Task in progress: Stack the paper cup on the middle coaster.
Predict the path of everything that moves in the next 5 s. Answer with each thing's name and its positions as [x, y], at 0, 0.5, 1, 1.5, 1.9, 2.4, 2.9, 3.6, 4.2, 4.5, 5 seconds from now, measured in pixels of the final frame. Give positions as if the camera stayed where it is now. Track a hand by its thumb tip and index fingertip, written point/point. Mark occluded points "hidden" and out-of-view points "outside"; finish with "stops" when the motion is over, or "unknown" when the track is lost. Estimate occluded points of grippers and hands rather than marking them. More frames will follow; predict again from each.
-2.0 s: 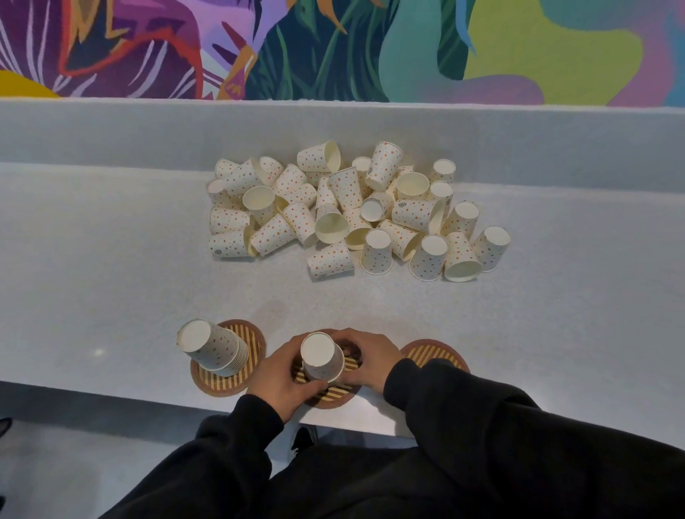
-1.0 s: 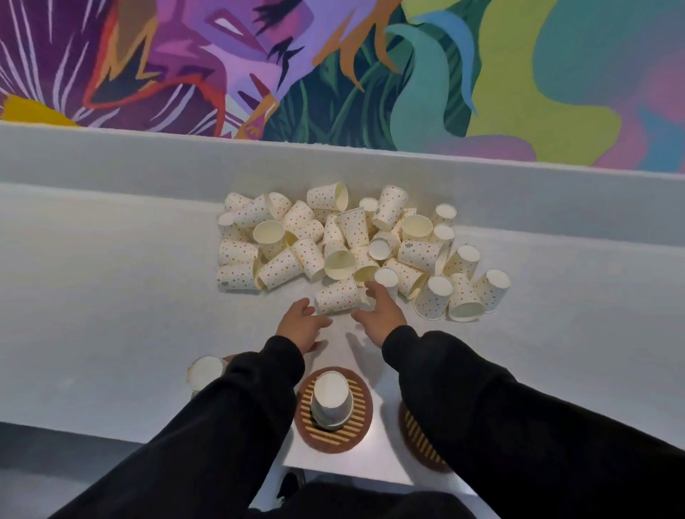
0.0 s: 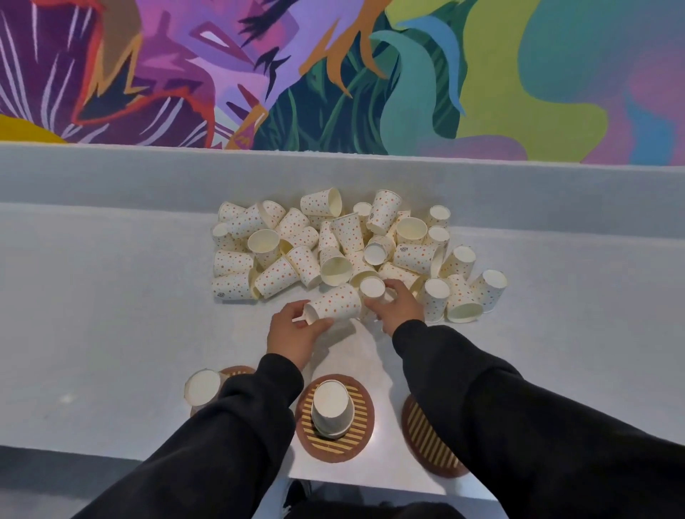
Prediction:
dotted paper cup: [334, 305] [343, 313] [349, 329] [346, 325] [352, 305] [362, 296] [372, 299] [353, 294] [321, 342] [331, 367] [328, 394]
dotted paper cup: [371, 296] [352, 335] hidden hidden hidden hidden hidden hidden hidden hidden hidden
dotted paper cup: [433, 297] [433, 297] [433, 297] [433, 297] [434, 296] [422, 309] [400, 326] [379, 327] [347, 365] hidden hidden
left hand: [329, 316]/[309, 300] [344, 319]/[334, 297] [353, 341]/[351, 311] [353, 339]/[346, 306] [363, 313]/[349, 287] [373, 306]/[359, 277] [383, 311]/[370, 283] [365, 299]/[351, 286] [338, 360]/[318, 318] [350, 393]/[333, 345] [342, 418]/[329, 374]
right hand: [363, 299]/[377, 282] [357, 341]/[365, 315] [359, 346]/[365, 326] [369, 346]/[367, 329] [418, 300]/[442, 288] [423, 305]/[442, 298] [381, 336]/[403, 303] [377, 341]/[389, 305] [332, 388]/[341, 328] [336, 410]/[337, 351] [335, 422]/[336, 377]

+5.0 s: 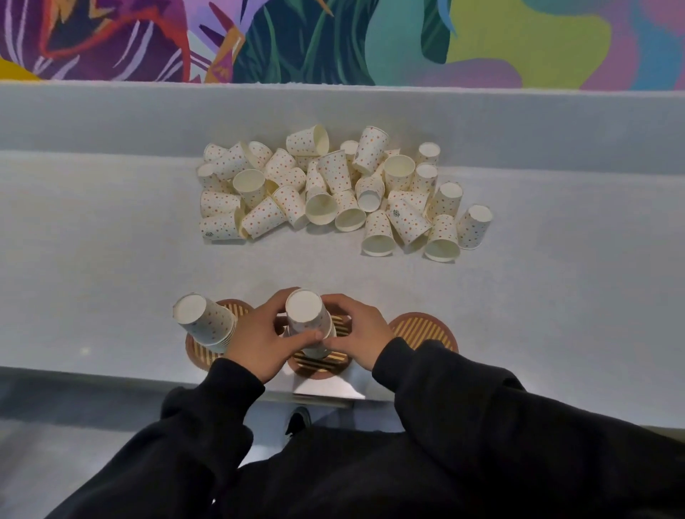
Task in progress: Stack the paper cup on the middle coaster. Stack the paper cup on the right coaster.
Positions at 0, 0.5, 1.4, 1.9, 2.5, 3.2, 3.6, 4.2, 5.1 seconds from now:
dotted paper cup: [378, 233] [378, 233] [378, 233] [383, 236] [376, 237] [367, 237] [352, 263] [330, 216] [281, 204]
dotted paper cup: [409, 224] [409, 224] [409, 224] [404, 217] [373, 253] [363, 267] hidden hidden hidden
dotted paper cup: [442, 239] [442, 239] [442, 239] [442, 239] [442, 239] [442, 239] [422, 249] [391, 252] [303, 229]
left hand: [321, 334]/[308, 296] [325, 353]/[311, 309] [284, 289]/[299, 257] [376, 246]/[386, 217] [336, 270]/[339, 227] [367, 251]/[367, 209] [345, 276]/[359, 245] [341, 221]/[320, 189] [287, 222]/[275, 183]
right hand: [316, 341]/[317, 302] [323, 353]/[324, 311] [376, 288]/[379, 267] [401, 225]/[411, 209] [381, 264]/[388, 231] [413, 244]/[421, 229] [418, 257]/[425, 243] [387, 272]/[395, 239] [281, 245]/[312, 216]

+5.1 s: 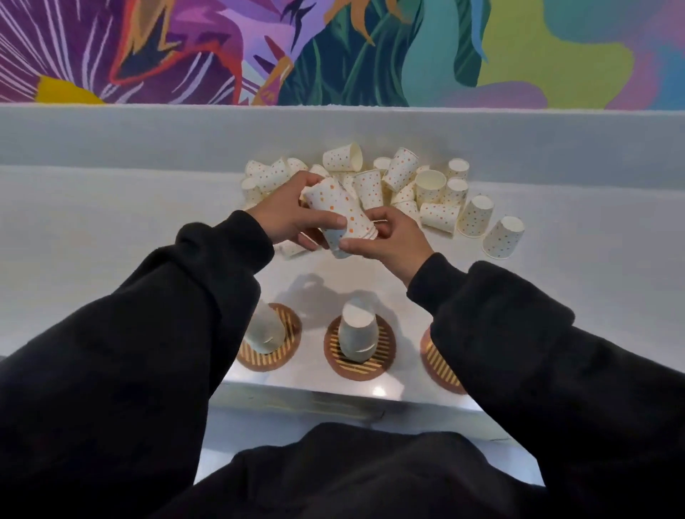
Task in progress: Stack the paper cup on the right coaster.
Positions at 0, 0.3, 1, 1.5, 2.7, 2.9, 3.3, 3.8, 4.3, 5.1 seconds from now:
dotted paper cup: [335, 209] [251, 238] [249, 312] stops
dotted paper cup: [258, 236] [258, 236] [258, 236] [258, 236] [258, 236] [260, 236] [260, 253] [261, 268] [273, 243] [256, 246]
dotted paper cup: [297, 232] [297, 232] [297, 232] [297, 232] [297, 232] [296, 237] [304, 257] [309, 275] [298, 240] hidden
left hand: [343, 224]/[329, 191] [263, 256]/[260, 222] [251, 333]/[257, 291] [256, 342]/[257, 295] [233, 258]/[235, 230] [245, 252]/[248, 226] [244, 267]/[241, 247] [242, 278]/[243, 259] [256, 233]/[262, 235] [243, 239]/[256, 248]
right hand: [339, 245]/[361, 221] [259, 279]/[284, 244] [250, 337]/[270, 304] [249, 345]/[272, 307] [279, 254]/[282, 229] [285, 237]/[285, 216] [304, 247]/[295, 235] [313, 276]/[305, 249] [268, 256]/[278, 216] [307, 219]/[309, 215]

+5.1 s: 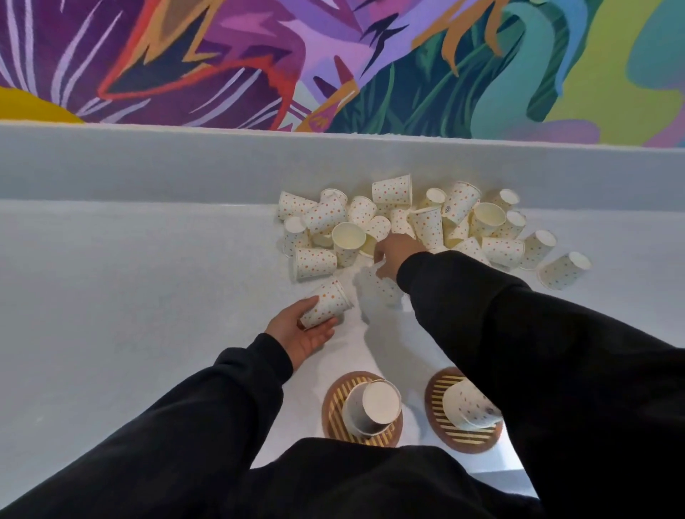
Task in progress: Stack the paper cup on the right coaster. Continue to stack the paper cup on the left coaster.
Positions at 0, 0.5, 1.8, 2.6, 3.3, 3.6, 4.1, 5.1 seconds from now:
dotted paper cup: [324, 304] [359, 271] [513, 392] [491, 394] [493, 399] stops
dotted paper cup: [314, 263] [314, 263] [314, 263] [314, 263] [314, 263] [314, 263] [318, 272] [380, 277]
dotted paper cup: [417, 266] [417, 266] [417, 266] [417, 266] [417, 266] [417, 266] [405, 282] [396, 295]
left hand: [321, 302]/[325, 307] [358, 273]/[356, 267] [536, 419]/[522, 368] [501, 433]/[475, 377] [410, 289]/[416, 268] [332, 290]/[332, 260] [305, 295]/[317, 258] [403, 278]/[396, 281]
right hand: [380, 267]/[379, 261] [389, 279]/[392, 278] [508, 420]/[503, 377] [494, 427]/[493, 384] [499, 311]/[496, 299] [436, 286]/[441, 259] [415, 295]/[417, 273] [406, 275]/[413, 265]

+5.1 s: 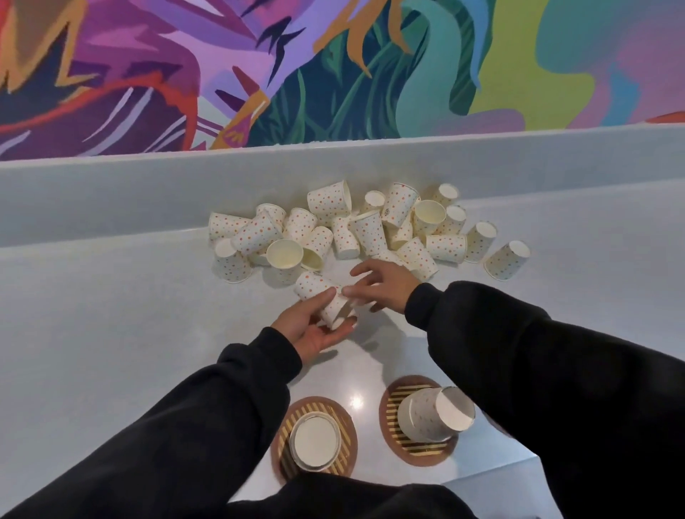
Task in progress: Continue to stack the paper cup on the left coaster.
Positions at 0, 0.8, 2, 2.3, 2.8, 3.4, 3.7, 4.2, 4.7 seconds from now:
dotted paper cup: [319, 295] [310, 304] [375, 284] [438, 342] [438, 394] [439, 403] [454, 406] [348, 405] [320, 437]
dotted paper cup: [390, 260] [360, 332] [397, 304] hidden hidden hidden hidden hidden hidden
left hand: [339, 295]/[337, 297] [331, 310]/[325, 299] [406, 325]/[376, 264] [490, 394]/[441, 316] [468, 435]/[445, 375] [474, 428]/[453, 383] [476, 428]/[454, 381] [379, 426]/[335, 378] [346, 452]/[311, 414]
right hand: [341, 293]/[352, 278] [369, 333]/[371, 305] [408, 334]/[389, 319] [459, 384]/[444, 339] [458, 421]/[445, 383] [446, 438]/[433, 386] [444, 437]/[433, 386] [436, 412]/[425, 346] [349, 439]/[325, 422]

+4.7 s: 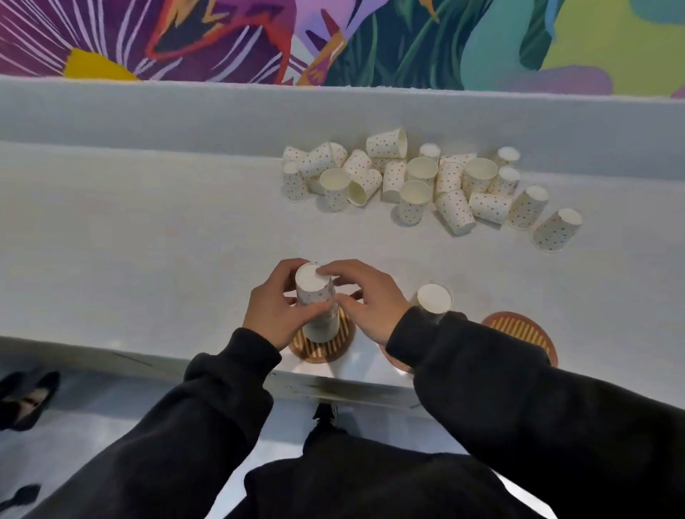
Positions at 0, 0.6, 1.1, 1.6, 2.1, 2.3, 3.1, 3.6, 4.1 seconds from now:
dotted paper cup: [316, 289] [316, 299] stops
dotted paper cup: [317, 161] [317, 161] [317, 161] [313, 157] [318, 156] [307, 148] [340, 170] [346, 179] hidden
dotted paper cup: [335, 187] [335, 187] [335, 187] [335, 187] [335, 181] [347, 155] [355, 161] [360, 177] hidden
dotted paper cup: [294, 180] [294, 180] hidden hidden hidden hidden [296, 148] [292, 158] [325, 162]
left hand: [331, 304]/[312, 268] [331, 333]/[315, 274] [298, 197]/[301, 178] [300, 164]/[305, 139] [310, 165]/[305, 149] [301, 159]/[297, 142] [310, 173]/[308, 142] [283, 146]/[276, 144] [319, 150]/[314, 145]
right hand: [335, 292]/[320, 271] [328, 321]/[340, 269] [356, 187]/[368, 164] [337, 177]/[353, 165] [327, 184]/[342, 167] [346, 155]/[361, 139] [336, 161]/[358, 155] [340, 162]/[366, 170] [326, 165]/[348, 170]

